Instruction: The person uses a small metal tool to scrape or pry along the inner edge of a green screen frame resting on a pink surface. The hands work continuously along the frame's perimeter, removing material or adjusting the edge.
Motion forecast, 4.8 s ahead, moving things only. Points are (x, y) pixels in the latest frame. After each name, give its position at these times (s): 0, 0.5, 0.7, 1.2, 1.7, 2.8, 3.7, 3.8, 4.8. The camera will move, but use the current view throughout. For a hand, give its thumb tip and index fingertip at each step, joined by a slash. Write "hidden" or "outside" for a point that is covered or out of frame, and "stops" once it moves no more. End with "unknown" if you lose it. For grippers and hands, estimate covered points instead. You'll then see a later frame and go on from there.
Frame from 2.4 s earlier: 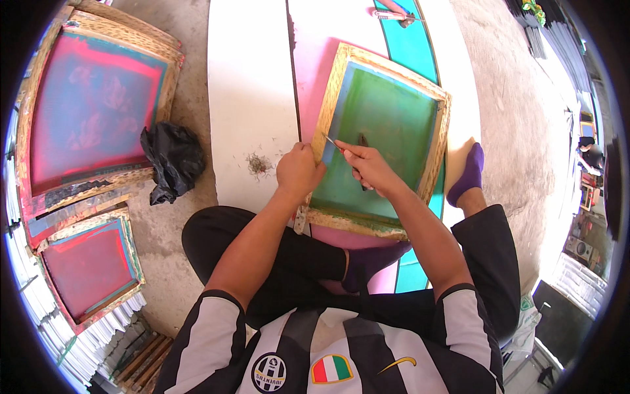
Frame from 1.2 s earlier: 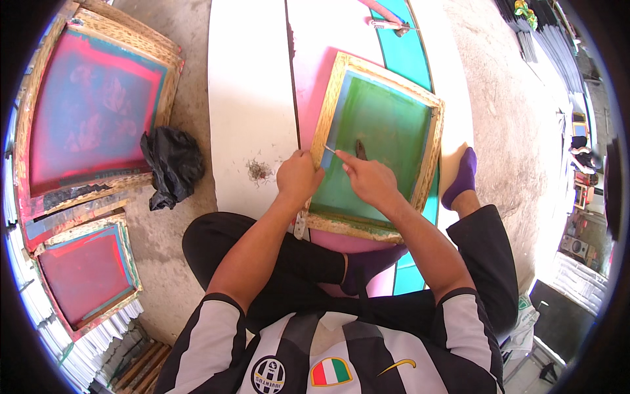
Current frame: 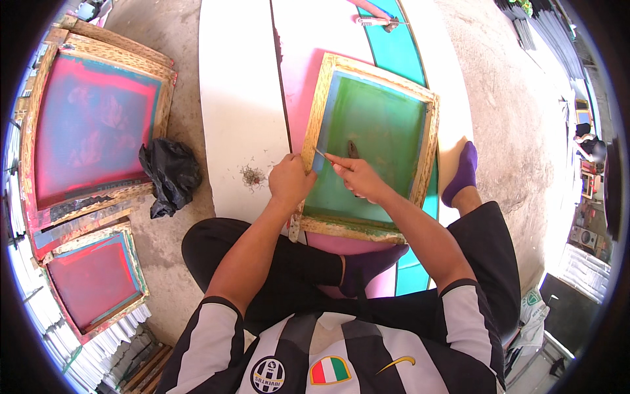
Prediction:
small screwdriver with red and black handle: (333, 161) (334, 158) (333, 160) (333, 162) (331, 161) (338, 150) (326, 144) (328, 145) (331, 143)
left hand: (311, 175)/(299, 168) (313, 174)/(299, 167) (313, 173)/(300, 166) (312, 174)/(301, 167) (312, 173)/(299, 168) (318, 166)/(301, 151) stops
right hand: (334, 168)/(328, 155) (338, 168)/(329, 155) (341, 174)/(332, 159) (337, 173)/(328, 157) (338, 173)/(328, 160) (345, 163)/(338, 146) (336, 159)/(329, 147) (335, 158)/(327, 147) (336, 150)/(329, 141)

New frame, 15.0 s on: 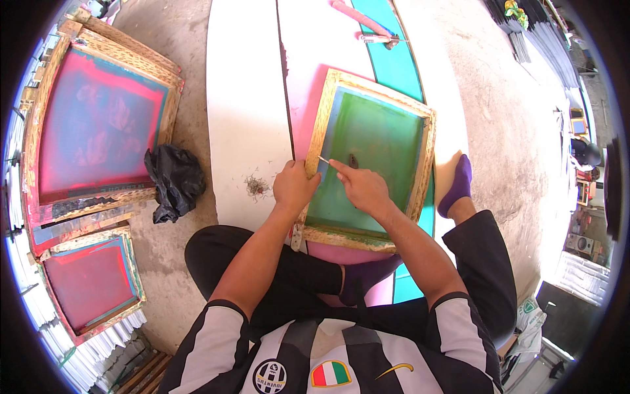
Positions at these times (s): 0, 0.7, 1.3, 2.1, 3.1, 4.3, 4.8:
small screwdriver with red and black handle: (336, 165) (337, 167) (334, 165) (338, 174) (334, 152) stops
right hand: (342, 175)/(334, 163) (342, 177)/(334, 163) (340, 178)/(334, 162) (338, 170)/(330, 166) (341, 164)/(335, 150) stops

